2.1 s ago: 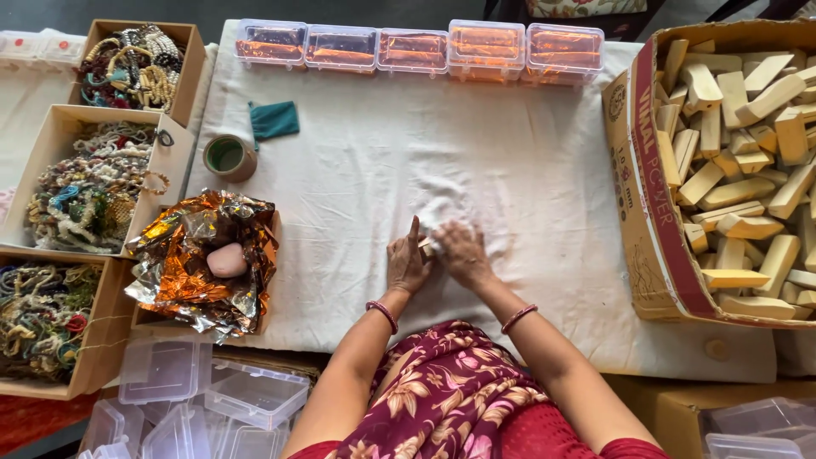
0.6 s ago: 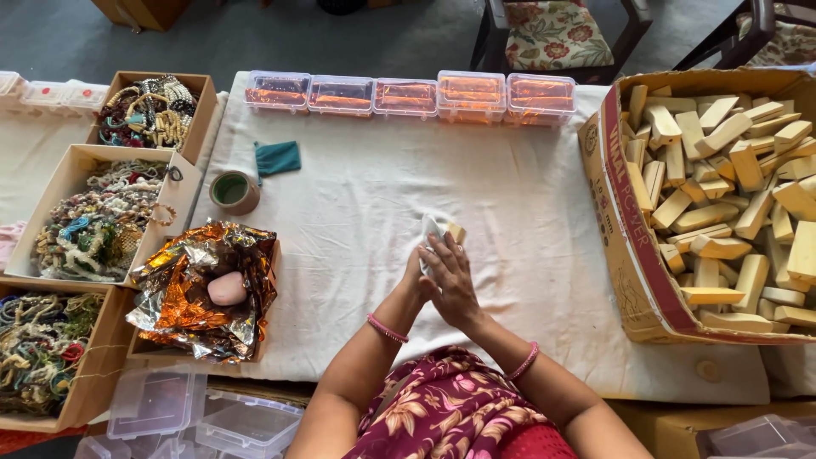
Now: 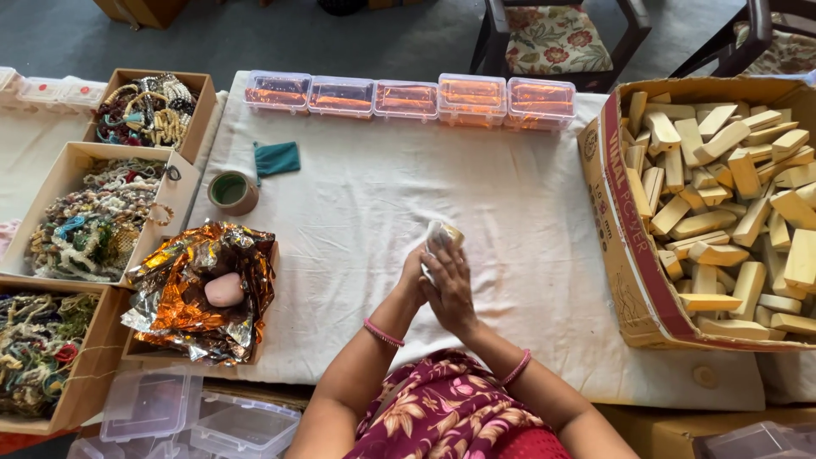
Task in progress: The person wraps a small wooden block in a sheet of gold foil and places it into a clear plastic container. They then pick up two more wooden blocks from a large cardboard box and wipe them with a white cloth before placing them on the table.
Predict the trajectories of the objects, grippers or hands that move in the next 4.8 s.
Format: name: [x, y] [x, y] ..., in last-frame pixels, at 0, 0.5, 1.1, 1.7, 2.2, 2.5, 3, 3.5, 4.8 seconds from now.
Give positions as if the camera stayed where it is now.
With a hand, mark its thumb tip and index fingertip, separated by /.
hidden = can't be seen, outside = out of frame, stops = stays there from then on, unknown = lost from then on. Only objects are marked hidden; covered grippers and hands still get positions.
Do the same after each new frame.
white cloth: [437, 237] [469, 248] [441, 255] [468, 238] [462, 228] [457, 252] [456, 249] [464, 248] [458, 239]
pale wooden block: [451, 236] [436, 235] [440, 242] [444, 249] [447, 264] [448, 273] [447, 274] [451, 276] [445, 269]
pale wooden block: [458, 238] [432, 243] [441, 249] [449, 255] hidden hidden hidden hidden [452, 277]
left hand: [428, 236]/[450, 237] [433, 230]/[426, 224] [435, 240]/[450, 224] [441, 233]/[453, 228] [442, 240]/[455, 233] [450, 247]/[464, 248] [449, 247]/[463, 250] [455, 246]/[467, 250] [447, 244]/[459, 235]
right hand: [421, 276]/[424, 250] [456, 243]/[465, 241] [441, 251]/[448, 229] [464, 238]/[465, 223] [443, 250]/[449, 231] [451, 238]/[459, 231] [449, 239]/[457, 230] [451, 240]/[462, 234] [463, 234]/[463, 220]

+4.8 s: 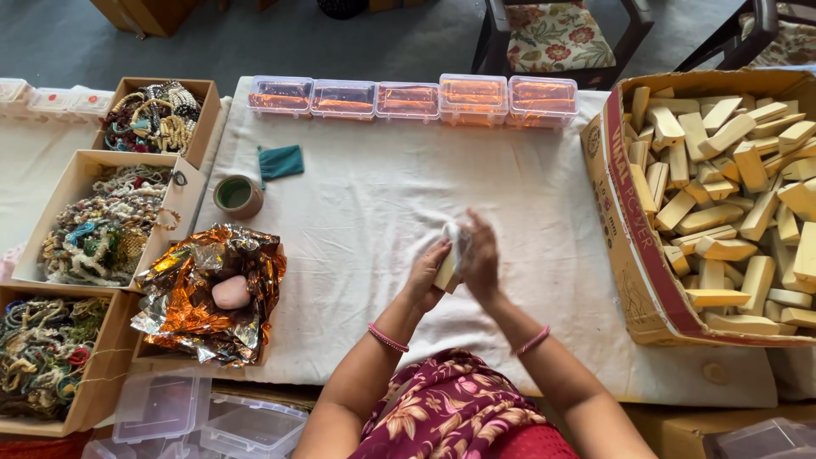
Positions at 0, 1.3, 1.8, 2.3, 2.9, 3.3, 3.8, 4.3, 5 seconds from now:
white cloth: [456, 238] hidden [467, 246] [465, 250] [462, 254] [460, 257] [439, 275] [440, 271] [442, 265]
pale wooden block: [445, 269] [448, 268] [451, 268] [464, 267] [454, 270] [457, 285] [449, 259] hidden hidden
pale wooden block: [451, 277] [455, 274] [457, 274] [458, 274] [459, 275] [463, 291] hidden hidden hidden
left hand: [446, 244]/[458, 235] [440, 242]/[462, 244] [417, 237]/[465, 247] [466, 250]/[474, 249] [452, 254]/[465, 249] [464, 267]/[466, 265] [440, 259]/[452, 260] [431, 259]/[448, 257] [457, 282]/[442, 253]
right hand: [461, 233]/[462, 220] [461, 231]/[463, 224] [472, 237]/[466, 239] [464, 224]/[468, 235] [469, 228]/[474, 216] [471, 245]/[465, 251] [444, 271]/[438, 262] [425, 280]/[419, 264] [448, 264]/[442, 252]

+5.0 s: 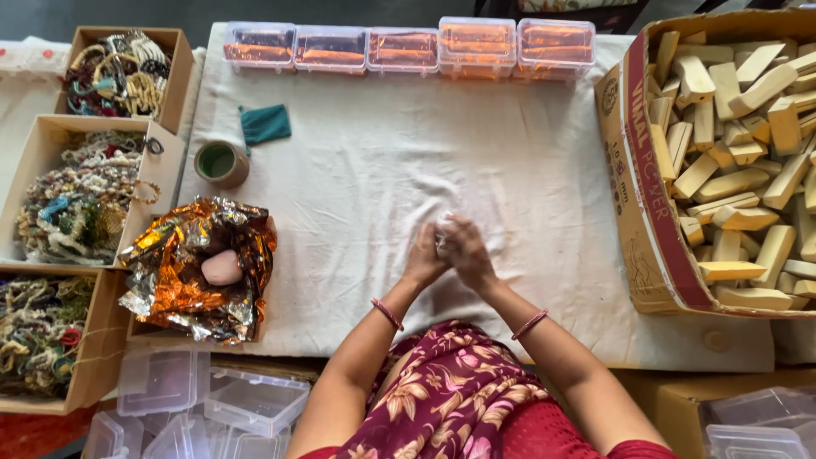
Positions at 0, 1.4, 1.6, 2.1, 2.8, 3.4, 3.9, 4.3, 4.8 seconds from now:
white cloth: [441, 241] [422, 237] [435, 234] [457, 224] [448, 207] [466, 241] [468, 263] [444, 208] [432, 274]
pale wooden block: hidden [443, 229] [435, 263] [441, 257] [434, 261] [439, 246] [437, 238] [435, 250] [441, 237]
pale wooden block: hidden [452, 232] [451, 240] [447, 260] [448, 254] [448, 249] [446, 240] stops
left hand: [457, 255]/[441, 225] [420, 229]/[440, 218] [433, 239]/[442, 233] [439, 240]/[444, 236] [436, 239]/[444, 230] [432, 237]/[443, 227] stops
right hand: [448, 240]/[441, 227] [426, 282]/[426, 246] [443, 240]/[449, 211] [473, 218]/[470, 205] [443, 239]/[440, 222] [472, 205]/[472, 232] [463, 244]/[456, 256] [437, 232]/[437, 206] [433, 280]/[430, 277]

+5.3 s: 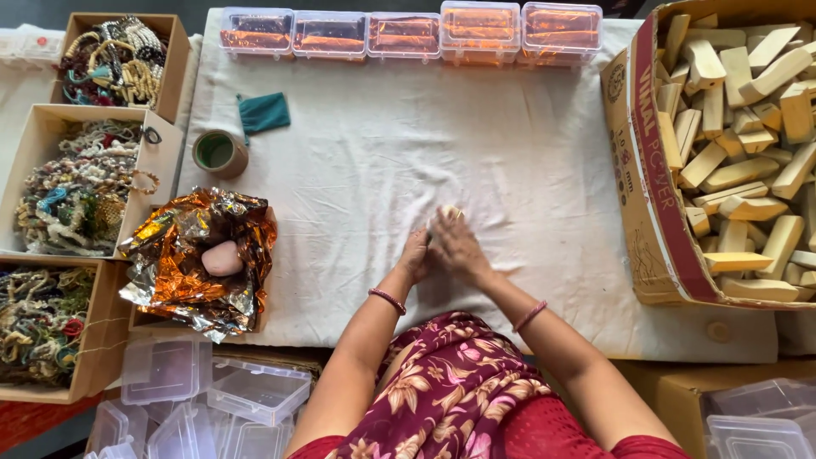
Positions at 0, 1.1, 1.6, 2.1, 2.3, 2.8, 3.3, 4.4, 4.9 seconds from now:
white cloth: hidden [441, 218] [453, 214] [436, 232] [452, 228] [449, 233] [481, 266] hidden [483, 280]
pale wooden block: [449, 214] [433, 242] [440, 232] [445, 208] [459, 207] [461, 218] [442, 207] [438, 195] [462, 226]
pale wooden block: hidden hidden hidden [455, 213] [465, 208] [469, 224] [456, 215] [452, 238] [461, 240]
left hand: [434, 223]/[446, 214] [433, 225]/[443, 221] [437, 221]/[445, 222] [432, 215]/[443, 203] [444, 222]/[450, 207] [449, 243]/[438, 207] [433, 213]/[438, 204] [420, 216]/[433, 193] [446, 231]/[451, 220]
right hand: [433, 247]/[432, 215] [437, 239]/[439, 210] [446, 233]/[452, 208] [440, 255]/[438, 244] [459, 236]/[458, 231] [452, 242]/[451, 237] [468, 240]/[476, 235] [473, 251]/[470, 237] [478, 244]/[478, 228]

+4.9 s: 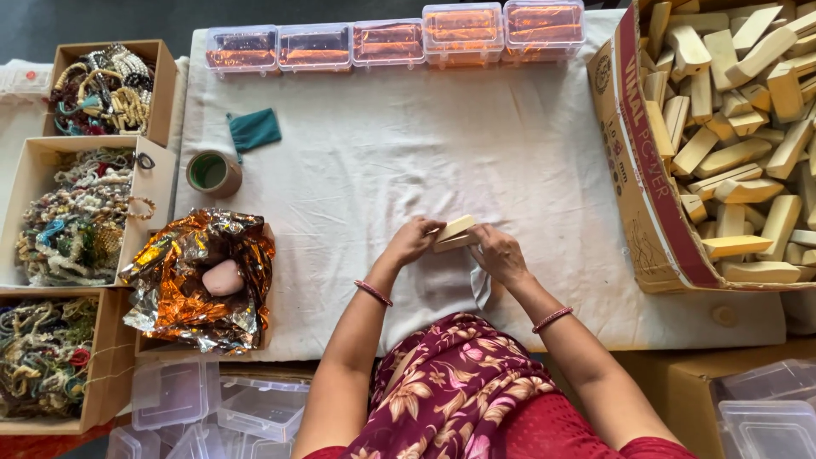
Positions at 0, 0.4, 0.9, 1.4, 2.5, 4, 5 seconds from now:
white cloth: [479, 280] [479, 262] [500, 217] [442, 220] [426, 241] [433, 223] [468, 233]
pale wooden block: [455, 228] [455, 227] [464, 235] [428, 236] [432, 221] [422, 232] [457, 225]
pale wooden block: [455, 242] [459, 234] [464, 242] hidden [441, 222] hidden hidden
left hand: [440, 234]/[444, 224] [446, 251]/[441, 221] [455, 246]/[450, 219] [424, 223]/[437, 216] [419, 219]/[432, 214] [435, 241]/[416, 202] [466, 232]/[460, 209]
right hand: [472, 245]/[471, 229] [465, 241]/[482, 222] [501, 231]/[495, 217] [441, 239]/[428, 230] [432, 259]/[428, 250] [440, 241]/[427, 229] [459, 200]/[451, 210]

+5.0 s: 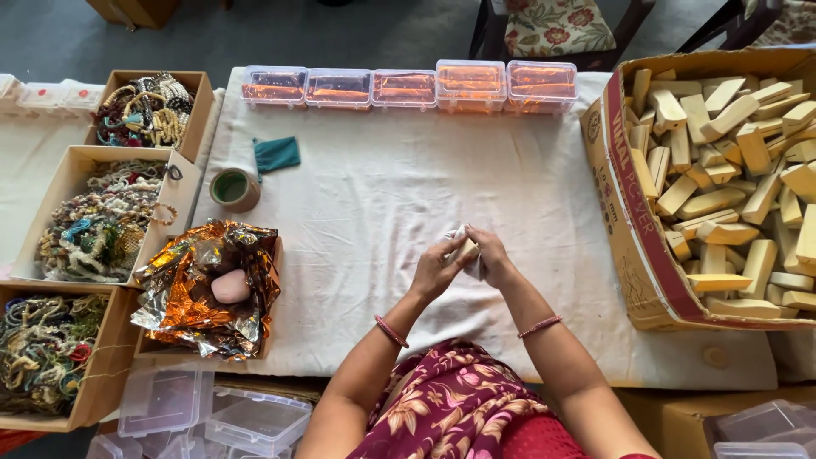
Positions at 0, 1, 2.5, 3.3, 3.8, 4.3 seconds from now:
white cloth: [472, 259] [462, 241] [462, 248] [460, 213] [441, 231] [456, 223]
pale wooden block: [463, 249] [446, 237] [448, 238] [449, 223] [450, 214] hidden
left hand: [471, 255]/[466, 234] [457, 237]/[453, 215] [457, 243]/[453, 222] [460, 244]/[458, 226] [431, 220]/[444, 208] [443, 224]/[457, 208]
right hand: [465, 227]/[457, 237] [465, 218]/[458, 208] [465, 222]/[453, 214] [460, 223]/[461, 206] [428, 270]/[437, 232] [440, 247]/[448, 210]

